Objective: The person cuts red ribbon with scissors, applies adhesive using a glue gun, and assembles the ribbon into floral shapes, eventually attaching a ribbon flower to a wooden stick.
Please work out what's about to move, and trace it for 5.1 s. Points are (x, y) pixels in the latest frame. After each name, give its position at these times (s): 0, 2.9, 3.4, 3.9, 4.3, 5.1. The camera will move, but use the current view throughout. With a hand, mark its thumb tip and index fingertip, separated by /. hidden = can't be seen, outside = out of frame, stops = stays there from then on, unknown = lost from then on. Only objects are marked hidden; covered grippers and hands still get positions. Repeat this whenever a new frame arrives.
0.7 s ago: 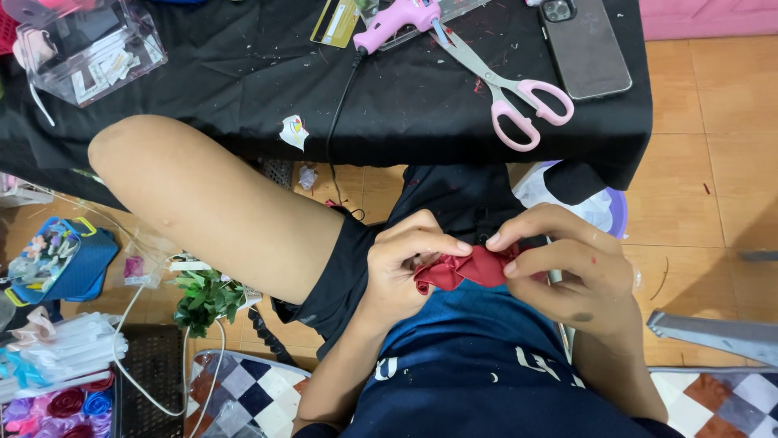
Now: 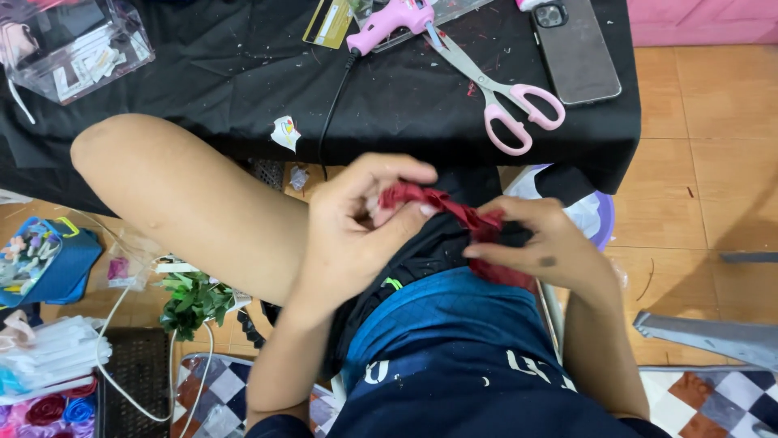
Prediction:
left hand: (431, 203)/(430, 174) outside outside outside outside outside

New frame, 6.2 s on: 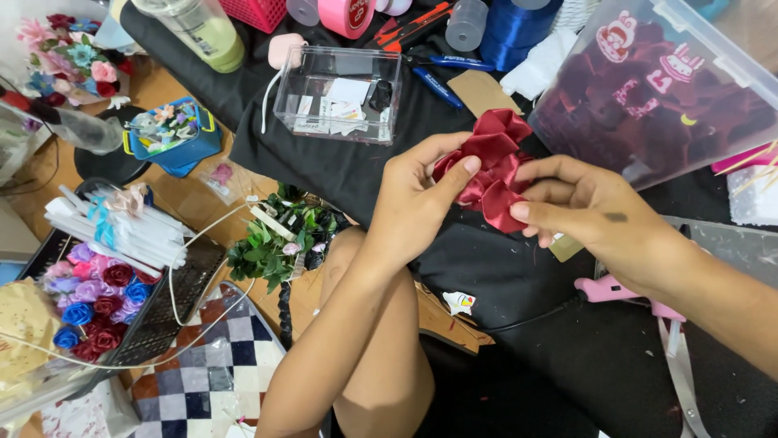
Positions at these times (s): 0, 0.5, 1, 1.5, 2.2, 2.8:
bunch of red ribbon petals: (491, 164) (501, 175) (456, 134) (491, 160) (481, 176) (446, 147)
left hand: (476, 162)/(485, 139) (481, 165)/(488, 148) (444, 142)/(446, 116) (478, 169)/(481, 136) (461, 170)/(470, 145) (443, 143)/(436, 116)
right hand: (517, 211)/(508, 186) (538, 220)/(531, 217) (591, 226)/(578, 213) (592, 217)/(589, 195) (578, 187)/(573, 151) (466, 163)/(467, 105)

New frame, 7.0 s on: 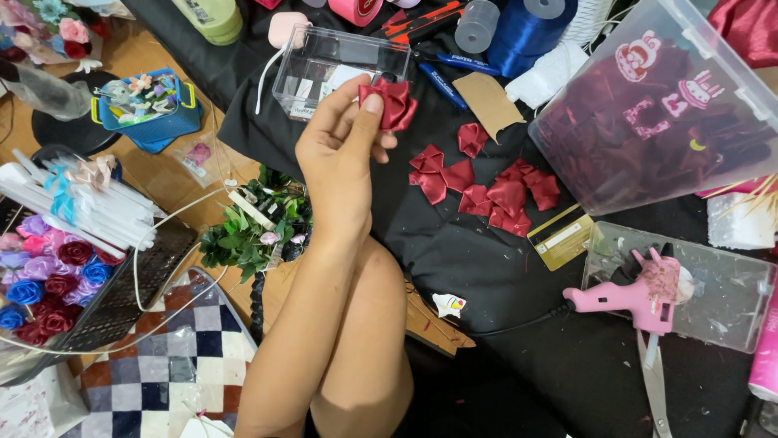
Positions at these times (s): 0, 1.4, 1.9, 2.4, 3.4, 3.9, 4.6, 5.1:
pink glue gun: (637, 293) (637, 293) (637, 293) (637, 293) (637, 293) (637, 293) (637, 293) (606, 379)
small bunch of red ribbon petals: hidden hidden hidden (667, 104) (467, 179) (492, 153) stops
left hand: (375, 103)/(368, 80) (446, 140)/(448, 118) (415, 132)/(422, 120) (452, 149)/(452, 133) (463, 141)/(483, 161) (461, 148)/(468, 130) (638, 344)/(638, 291) (631, 359)/(646, 346)

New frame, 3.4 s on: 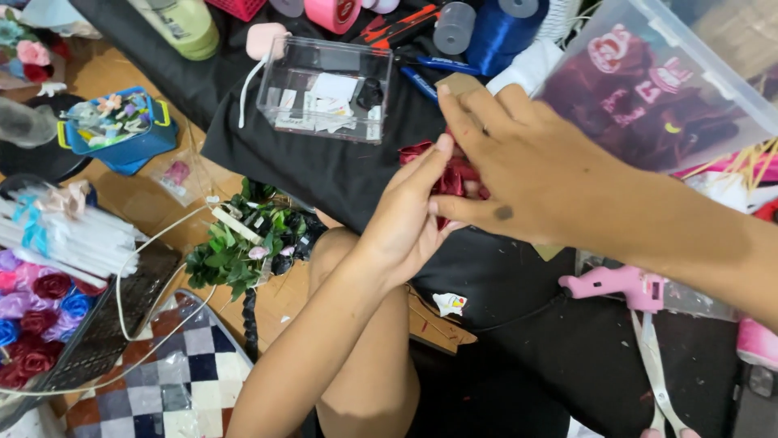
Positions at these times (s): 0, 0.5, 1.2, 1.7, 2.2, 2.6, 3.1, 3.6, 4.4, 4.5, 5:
pink glue gun: (625, 285) (625, 285) (625, 285) (616, 374) outside outside outside outside outside outside outside
small bunch of red ribbon petals: (452, 174) (474, 147) stops
left hand: (446, 136)/(468, 155) (445, 144)/(450, 126) (629, 317)/(624, 266) (624, 332)/(637, 318) outside outside outside outside outside outside outside
right hand: (434, 207)/(453, 90) (641, 80)/(626, 59) outside outside outside outside outside outside outside outside outside

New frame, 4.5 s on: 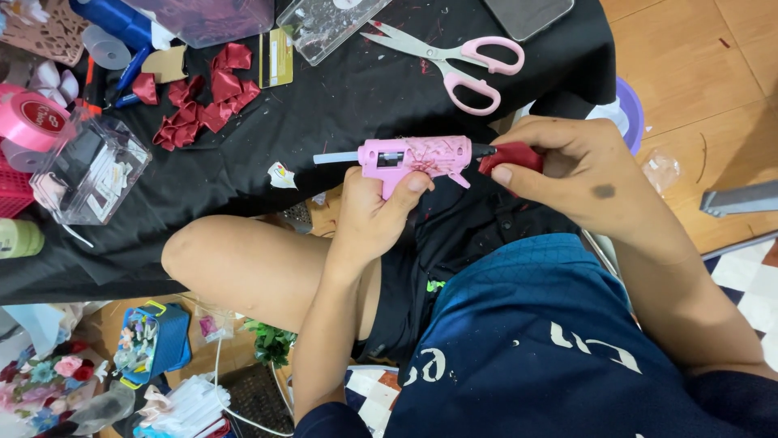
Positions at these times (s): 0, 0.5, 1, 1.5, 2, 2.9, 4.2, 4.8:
pink glue gun: (412, 158) (413, 161) (420, 163) (320, 35) (316, 48) stops
folded red ribbon petal: (512, 158) (519, 160) (535, 156) (526, 149) (511, 147) (476, 176) (480, 180) (466, 181)
folded red ribbon petal: hidden hidden hidden hidden hidden (415, 176) (427, 170) (445, 186)
left hand: (419, 176)/(427, 193) (421, 180)/(425, 198) (422, 177)/(405, 192) (321, 60)/(293, 31) (230, 83)/(203, 97) (425, 182)/(416, 140) (446, 186)/(441, 148) (462, 187)/(460, 184)
right hand: (494, 172)/(487, 162) (501, 170)/(492, 152) (520, 172)/(506, 156) (514, 164)/(508, 150) (500, 163)/(493, 154) (463, 186)/(467, 197) (465, 180)/(466, 190) (454, 187)/(448, 149)

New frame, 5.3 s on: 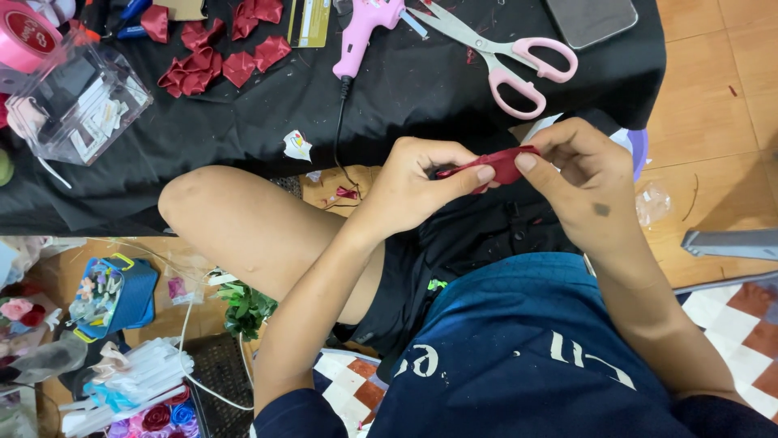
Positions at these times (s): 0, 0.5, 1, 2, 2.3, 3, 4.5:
pink glue gun: (368, 21) (368, 21) (368, 21) (368, 21) (368, 21) (368, 21) (469, 170)
folded red ribbon petal: (515, 162) (516, 161) (517, 165) (500, 159) (538, 149) (530, 159) (535, 151)
folded red ribbon petal: (479, 172) (475, 168) (481, 175) (465, 173) (491, 162) (493, 182) (522, 192)
folded red ribbon petal: (238, 68) (238, 68) (238, 68) (238, 68) (238, 68) (261, 87) (242, 97)
left hand: (492, 172)/(490, 187) (482, 155)/(499, 146) (486, 167)/(491, 169) (469, 155)/(476, 156) (392, 112)/(410, 116) (229, 67)/(245, 62) (470, 173)/(452, 170)
right hand: (520, 156)/(528, 154) (526, 148)/(528, 144) (493, 176)/(515, 127) (497, 155)/(498, 137) (541, 142)/(544, 138) (519, 162)/(519, 154) (513, 146)/(516, 134)

